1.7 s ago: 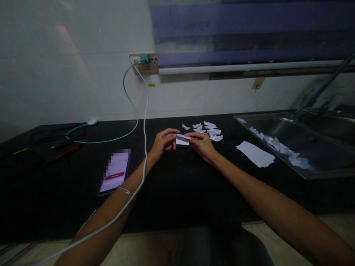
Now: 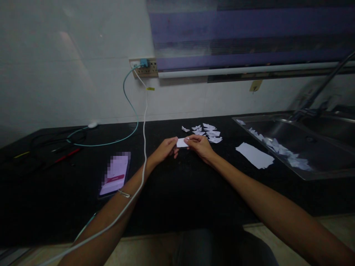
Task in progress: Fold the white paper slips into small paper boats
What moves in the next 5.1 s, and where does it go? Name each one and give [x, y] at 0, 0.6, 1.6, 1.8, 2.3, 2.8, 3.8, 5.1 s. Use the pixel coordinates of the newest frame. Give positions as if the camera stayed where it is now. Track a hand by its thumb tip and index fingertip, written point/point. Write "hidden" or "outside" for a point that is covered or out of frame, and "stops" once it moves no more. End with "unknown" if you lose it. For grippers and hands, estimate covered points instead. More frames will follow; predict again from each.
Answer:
left hand: [181, 138]/[178, 149] [180, 139]/[176, 148] [181, 139]/[178, 149] [182, 140]/[180, 150] [181, 139]/[179, 148] [182, 141]/[178, 148] [184, 143]/[182, 149] [187, 146]/[183, 152]
right hand: [184, 140]/[184, 140] [183, 141]/[184, 148] [181, 144]/[183, 149] [181, 143]/[183, 148] [184, 142]/[182, 145] [181, 150]/[180, 139] [186, 139]/[185, 141] [186, 140]/[186, 142]

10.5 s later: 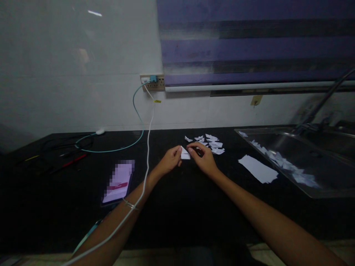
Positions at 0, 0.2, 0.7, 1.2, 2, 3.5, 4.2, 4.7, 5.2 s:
left hand: [184, 148]/[183, 157] [185, 151]/[183, 159] [186, 151]/[183, 160] [184, 148]/[181, 156] [184, 150]/[184, 155] [186, 152]/[184, 157] [188, 153]/[184, 164] [190, 153]/[186, 163] [187, 150]/[184, 159]
right hand: [189, 149]/[187, 148] [186, 151]/[188, 157] [184, 155]/[187, 161] [183, 154]/[182, 152] [183, 154]/[183, 153] [186, 155]/[188, 153] [188, 152]/[191, 144] [190, 150]/[186, 146] [188, 155]/[182, 145]

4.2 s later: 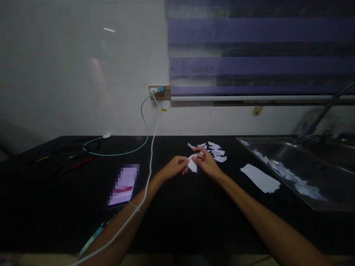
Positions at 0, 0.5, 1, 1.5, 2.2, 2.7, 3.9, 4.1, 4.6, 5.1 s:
white paper slip: [192, 164] [189, 158] [186, 154] [186, 151] [185, 150] [190, 152] stops
left hand: [191, 160]/[187, 170] [193, 160]/[189, 169] [190, 157]/[187, 165] [190, 155]/[187, 164] [189, 150]/[187, 158] [190, 153]/[193, 154] [188, 151]/[188, 151] [188, 151]/[187, 150] [190, 151]/[187, 153] [189, 152]/[182, 151]
right hand: [191, 158]/[194, 151] [193, 156]/[189, 153] [191, 162]/[186, 152] [191, 160]/[186, 155] [191, 162]/[183, 154] [191, 153]/[190, 155] [193, 151]/[193, 153] [194, 151]/[194, 150] [194, 150]/[195, 152] [194, 152]/[198, 150]

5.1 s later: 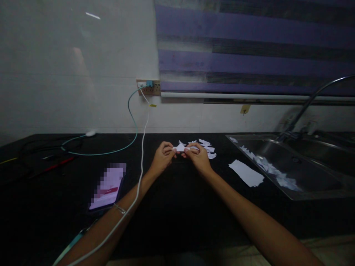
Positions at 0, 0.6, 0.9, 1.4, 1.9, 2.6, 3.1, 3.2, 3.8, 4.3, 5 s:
white paper slip: [180, 149] [180, 149] [179, 151] [174, 155] [175, 154] [179, 150] [178, 150] stops
left hand: [179, 149]/[172, 148] [178, 148]/[175, 146] [178, 148]/[177, 149] [178, 148]/[174, 151] [178, 150]/[175, 154] [182, 154]/[179, 156] [181, 154]/[179, 157] [181, 153]/[178, 156] [179, 151]/[177, 155] [179, 150]/[177, 156] [175, 146]/[176, 148]
right hand: [183, 149]/[188, 147] [184, 148]/[186, 149] [181, 153]/[181, 153] [178, 158]/[176, 156] [179, 160]/[177, 156] [182, 155]/[188, 152] [180, 156]/[184, 156] [180, 155]/[183, 156] [182, 152]/[180, 151] [180, 153]/[180, 153] [180, 155]/[179, 155]

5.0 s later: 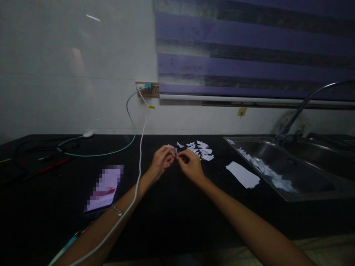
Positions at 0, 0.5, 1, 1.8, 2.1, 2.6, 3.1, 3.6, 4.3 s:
white paper slip: [174, 150] [174, 153] [176, 156] [175, 157] [175, 157] [175, 157] [177, 160] [176, 157] [179, 156]
left hand: [172, 148]/[173, 149] [175, 152]/[176, 154] [178, 155]/[178, 158] [177, 156]/[175, 155] [178, 156]/[176, 156] [175, 155]/[175, 162] [178, 158]/[176, 166] [175, 152]/[174, 161] [177, 154]/[180, 154]

